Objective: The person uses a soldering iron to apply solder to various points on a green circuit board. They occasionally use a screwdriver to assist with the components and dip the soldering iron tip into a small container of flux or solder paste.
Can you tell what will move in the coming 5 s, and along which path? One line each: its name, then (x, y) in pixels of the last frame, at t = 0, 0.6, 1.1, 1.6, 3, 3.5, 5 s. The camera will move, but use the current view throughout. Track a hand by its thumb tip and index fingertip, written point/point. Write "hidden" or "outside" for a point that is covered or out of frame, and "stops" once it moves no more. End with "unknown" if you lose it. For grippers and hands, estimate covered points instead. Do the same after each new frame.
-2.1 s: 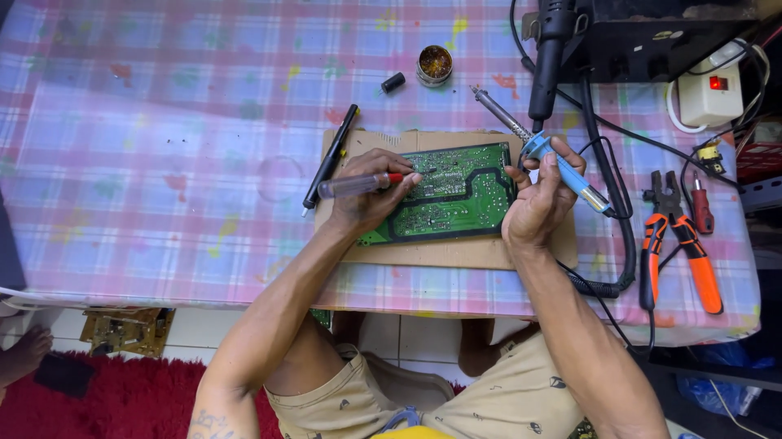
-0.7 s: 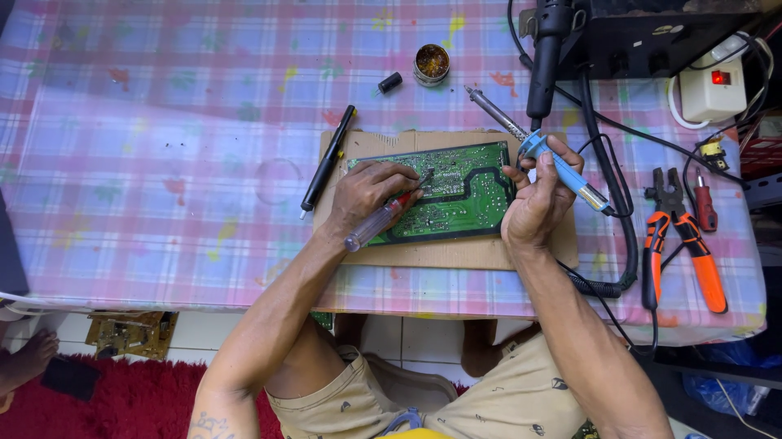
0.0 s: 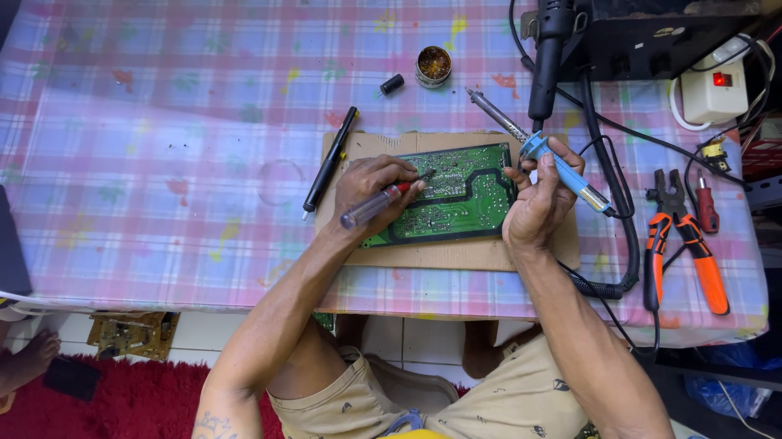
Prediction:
screwdriver with clear and red handle: (384, 200) (384, 197) (371, 188) (379, 192) (391, 211) (385, 205) (354, 174)
left hand: (419, 184)/(414, 181) (419, 182)/(413, 182) (412, 173)/(403, 174) (420, 180)/(413, 177) (420, 188)/(417, 186) (419, 185)/(414, 184) (397, 168)/(387, 169)

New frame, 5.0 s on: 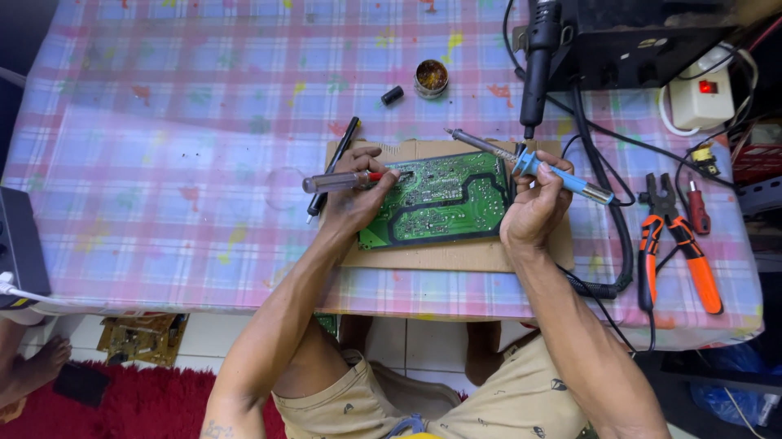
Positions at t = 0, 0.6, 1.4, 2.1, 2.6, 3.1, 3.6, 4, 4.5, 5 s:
screwdriver with clear and red handle: (356, 179) (357, 205) (358, 210) (364, 211) stops
left hand: (396, 173)/(387, 175) (403, 178)/(395, 179) (402, 184)/(395, 186) (403, 187)/(397, 189) stops

